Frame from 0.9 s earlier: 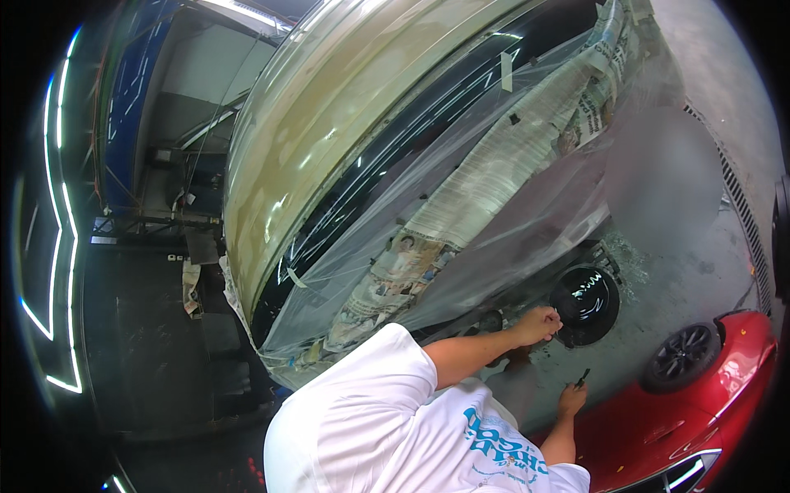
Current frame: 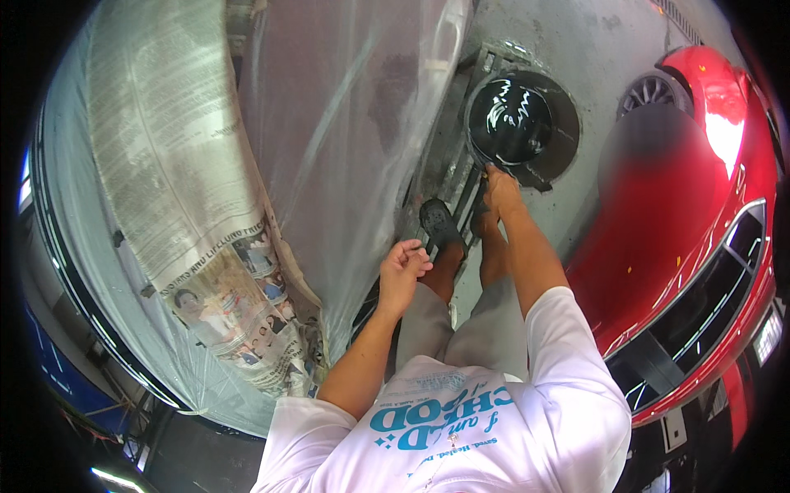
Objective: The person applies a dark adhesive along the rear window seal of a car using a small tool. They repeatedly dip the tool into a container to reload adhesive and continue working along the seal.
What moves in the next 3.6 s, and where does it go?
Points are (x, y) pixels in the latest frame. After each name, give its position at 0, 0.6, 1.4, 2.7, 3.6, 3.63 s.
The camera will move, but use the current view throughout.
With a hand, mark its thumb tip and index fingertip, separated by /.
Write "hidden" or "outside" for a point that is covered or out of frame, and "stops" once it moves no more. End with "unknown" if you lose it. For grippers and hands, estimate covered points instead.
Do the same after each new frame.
small putty knife: (485, 176) (466, 234) (462, 242) (590, 162) hidden hidden
black bucket of dark liquid: (521, 123) (494, 170) (471, 181) stops
left hand: (421, 252)/(420, 244) (454, 188)/(450, 181) (458, 191)/(456, 186) (428, 280)/(421, 257) (440, 309)/(436, 310) (447, 305)/(441, 308)
right hand: (491, 188)/(488, 166) (470, 240)/(465, 215) (468, 250)/(466, 225) (576, 183)/(591, 164) unknown

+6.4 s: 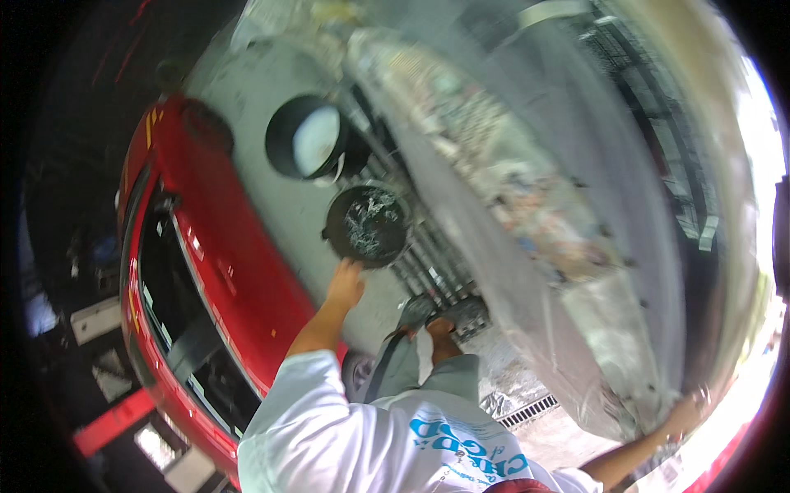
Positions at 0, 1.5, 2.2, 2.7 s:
small putty knife: hidden (643, 432) (644, 420) (736, 342)
left hand: (360, 281)/(359, 262) (697, 140)/(691, 121) (690, 151)/(691, 137) (694, 145)/(692, 132)
right hand: (696, 398)/(703, 395) (645, 425)/(650, 427) (637, 421)/(643, 408) (728, 365)/(740, 351)

